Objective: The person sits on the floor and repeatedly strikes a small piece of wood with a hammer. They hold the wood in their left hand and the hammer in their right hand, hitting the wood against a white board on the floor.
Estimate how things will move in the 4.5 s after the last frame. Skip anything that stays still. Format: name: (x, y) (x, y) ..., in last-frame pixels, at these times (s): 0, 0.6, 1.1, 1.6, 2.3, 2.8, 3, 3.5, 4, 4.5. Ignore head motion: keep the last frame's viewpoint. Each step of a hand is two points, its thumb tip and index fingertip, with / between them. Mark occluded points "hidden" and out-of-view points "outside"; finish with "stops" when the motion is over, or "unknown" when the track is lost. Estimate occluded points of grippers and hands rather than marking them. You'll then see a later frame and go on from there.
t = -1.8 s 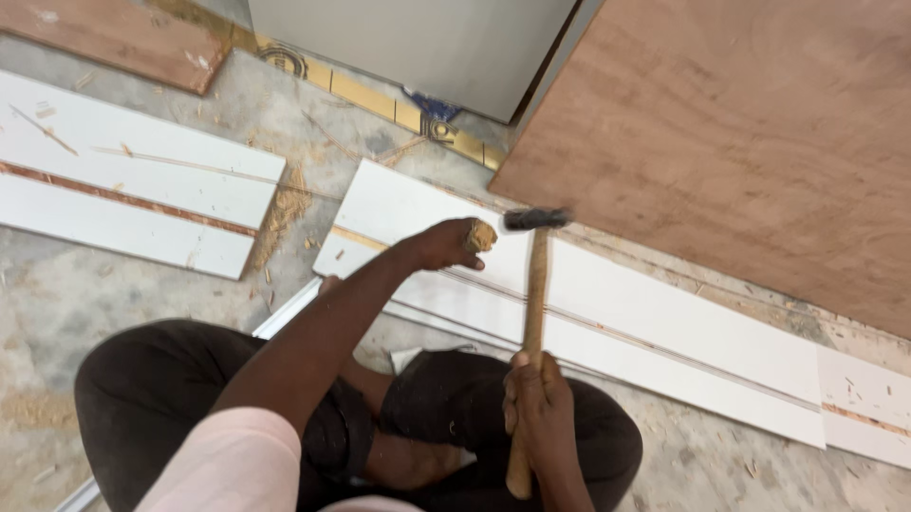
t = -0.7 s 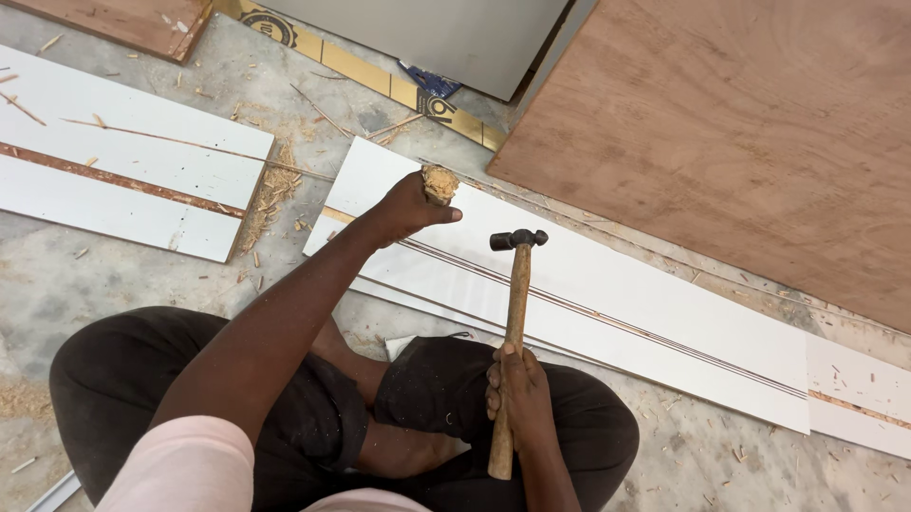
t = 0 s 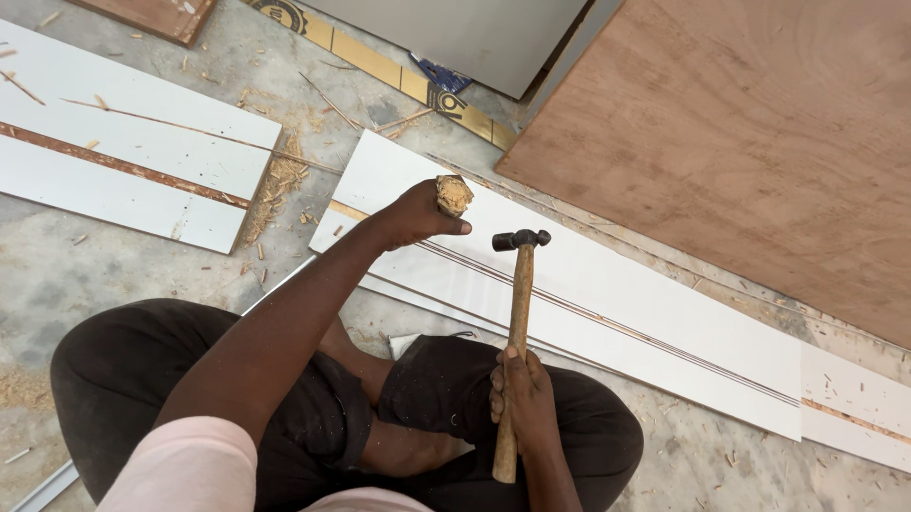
ball-peen hammer with wooden handle: (518, 321) (516, 320) (559, 284) (512, 308) (555, 330) (526, 334) (543, 333) (500, 344) (501, 335) (502, 334)
chisel with wooden handle: (436, 208) (420, 191) (445, 216) (442, 218) (462, 230) (456, 237) (455, 237) (403, 235) (427, 189) (458, 212)
left hand: (469, 229)/(465, 201) (450, 207)/(440, 194) (475, 237)/(474, 211) (477, 248)/(482, 219) (483, 259)/(489, 225) (480, 267)/(486, 235) (479, 269)/(483, 236) (427, 271)/(438, 252) (468, 210)/(457, 186) (482, 245)/(483, 218)
right hand: (511, 345)/(496, 363) (509, 345)/(496, 363) (521, 341)/(525, 355) (502, 345)/(502, 358) (520, 355)/(512, 371) (517, 349)/(503, 370) (517, 354)/(501, 371) (501, 355)/(484, 375) stops

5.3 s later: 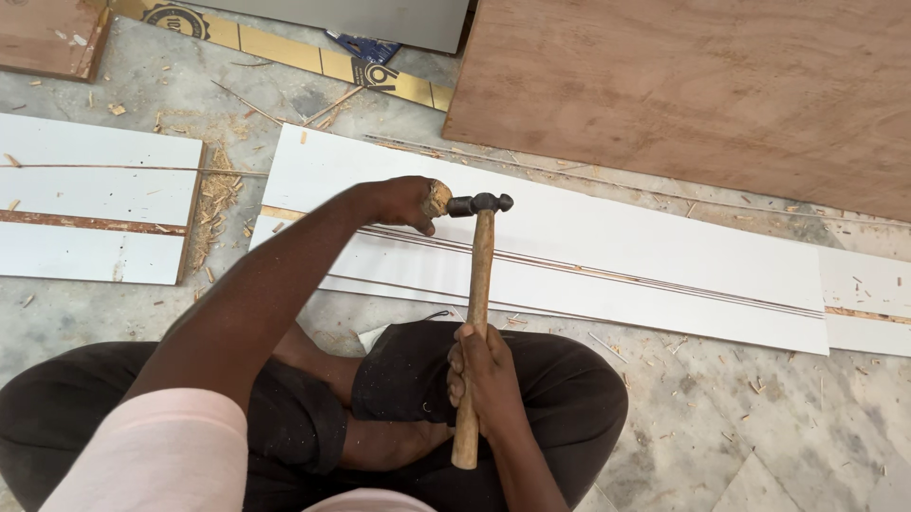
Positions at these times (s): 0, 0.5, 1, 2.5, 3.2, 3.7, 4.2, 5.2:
ball-peen hammer with wooden handle: (478, 299) (486, 292) (428, 320) (449, 306) (484, 286) (465, 279) (454, 280) (465, 281)
chisel with wooden handle: (408, 206) (408, 205) (321, 216) (389, 199) (391, 194) (393, 198) (384, 195) (387, 205)
left hand: (430, 238)/(438, 211) (430, 236)/(439, 210) (347, 243)/(359, 214) (426, 213)/(425, 189) (423, 210)/(423, 192) (427, 216)/(426, 196) (423, 211)/(427, 189) (422, 221)/(425, 198)
right hand: (469, 328)/(462, 340) (465, 321)/(456, 338) (427, 343)/(424, 359) (431, 334)/(436, 347) (458, 337)/(462, 344) (448, 327)/(460, 334) (498, 312)/(504, 320) (451, 322)/(457, 343)

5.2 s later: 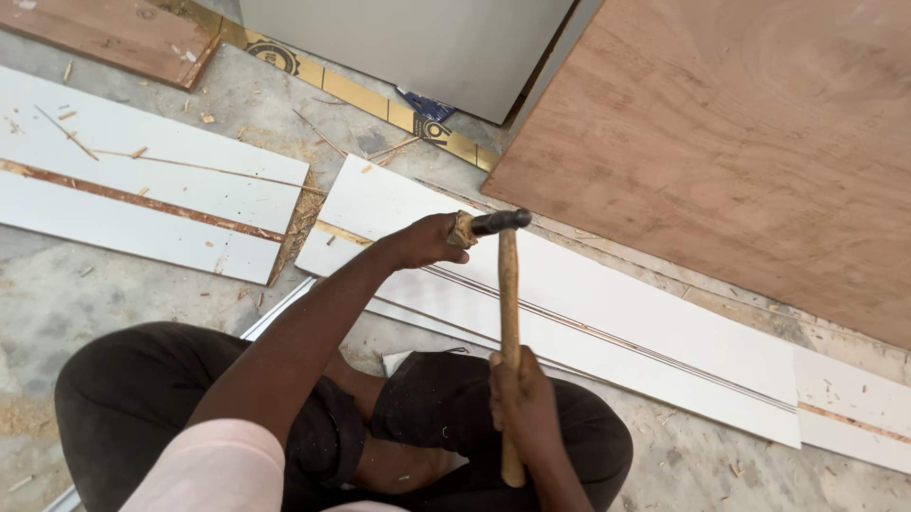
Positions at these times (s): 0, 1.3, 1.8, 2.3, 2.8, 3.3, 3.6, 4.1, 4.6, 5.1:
ball-peen hammer with wooden handle: (510, 319) (530, 328) (525, 330) (517, 323) (492, 302) (523, 292) (530, 307) (508, 326) (535, 328) (535, 328)
chisel with wooden handle: (436, 240) (433, 228) (401, 215) (401, 216) (413, 229) (428, 229) (435, 234) (438, 236) (449, 267) (448, 259)
left hand: (466, 260)/(469, 240) (458, 242)/(457, 224) (427, 225)/(420, 217) (425, 227)/(418, 220) (443, 246)/(442, 230) (453, 248)/(453, 230) (459, 255)/(456, 234) (467, 257)/(470, 231) (480, 288)/(486, 269) (480, 277)/(486, 255)
right hand: (494, 353)/(494, 373) (515, 350)/(508, 370) (511, 352)/(504, 371) (500, 349)/(496, 368) (479, 342)/(487, 361) (501, 348)/(502, 363) (510, 345)/(508, 364) (495, 358)/(491, 371) (515, 349)/(509, 366) (520, 354)/(509, 374)

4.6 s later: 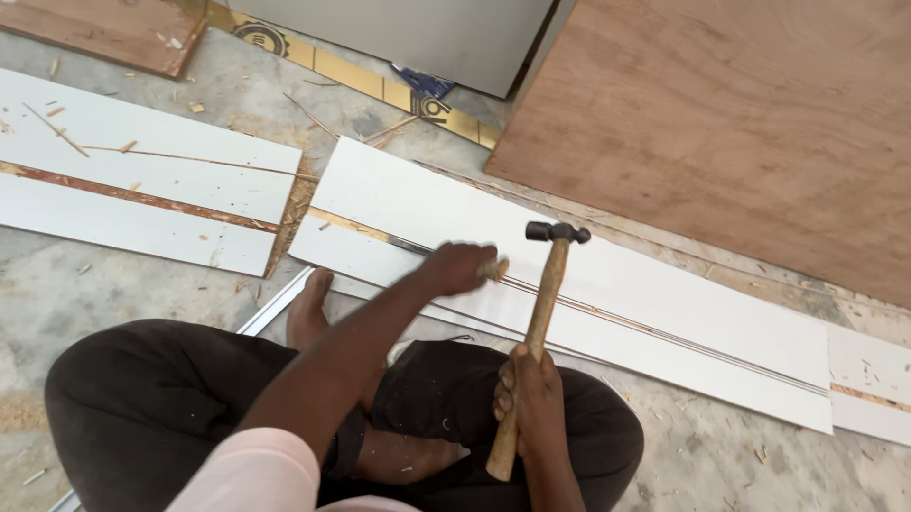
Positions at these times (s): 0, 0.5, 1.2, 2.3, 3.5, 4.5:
ball-peen hammer with wooden handle: (538, 321) (538, 322) (528, 332) (550, 314) (573, 315) (512, 331)
left hand: (482, 280)/(489, 260) (481, 269)/(487, 246) (479, 267)/(488, 247) (475, 263)/(482, 234) (469, 273)/(481, 241) (465, 274)/(477, 257)
right hand: (516, 345)/(511, 362) (522, 350)/(512, 371) (519, 356)/(509, 378) (517, 352)/(507, 364) (534, 357)/(521, 362) (498, 363)/(493, 378)

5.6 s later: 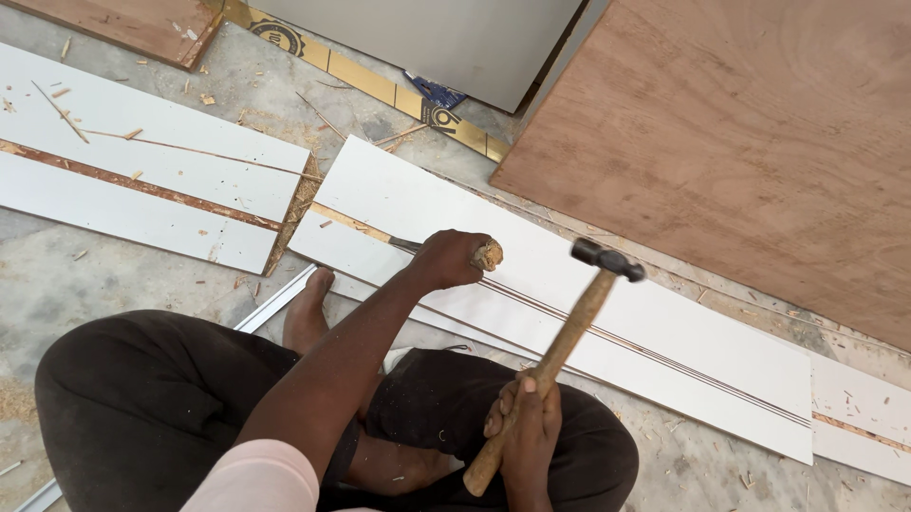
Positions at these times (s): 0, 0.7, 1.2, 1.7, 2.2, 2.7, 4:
ball-peen hammer with wooden handle: (569, 336) (510, 342) (531, 338) (519, 327) (563, 335) (527, 341) (523, 349)
chisel with wooden handle: (448, 252) (428, 248) (445, 245) (446, 248) (450, 251) (446, 255) (428, 216)
left hand: (475, 274)/(489, 247) (462, 266)/(471, 252) (473, 263)/(483, 237) (474, 270)/(489, 247) (476, 270)/(490, 242) (476, 269)/(485, 258) (463, 222)/(461, 209)
right hand: (529, 376)/(516, 377) (498, 369)/(487, 387) (512, 370)/(497, 380) (501, 369)/(491, 380) (513, 371)/(503, 382) (504, 373)/(495, 387) (507, 366)/(493, 383)

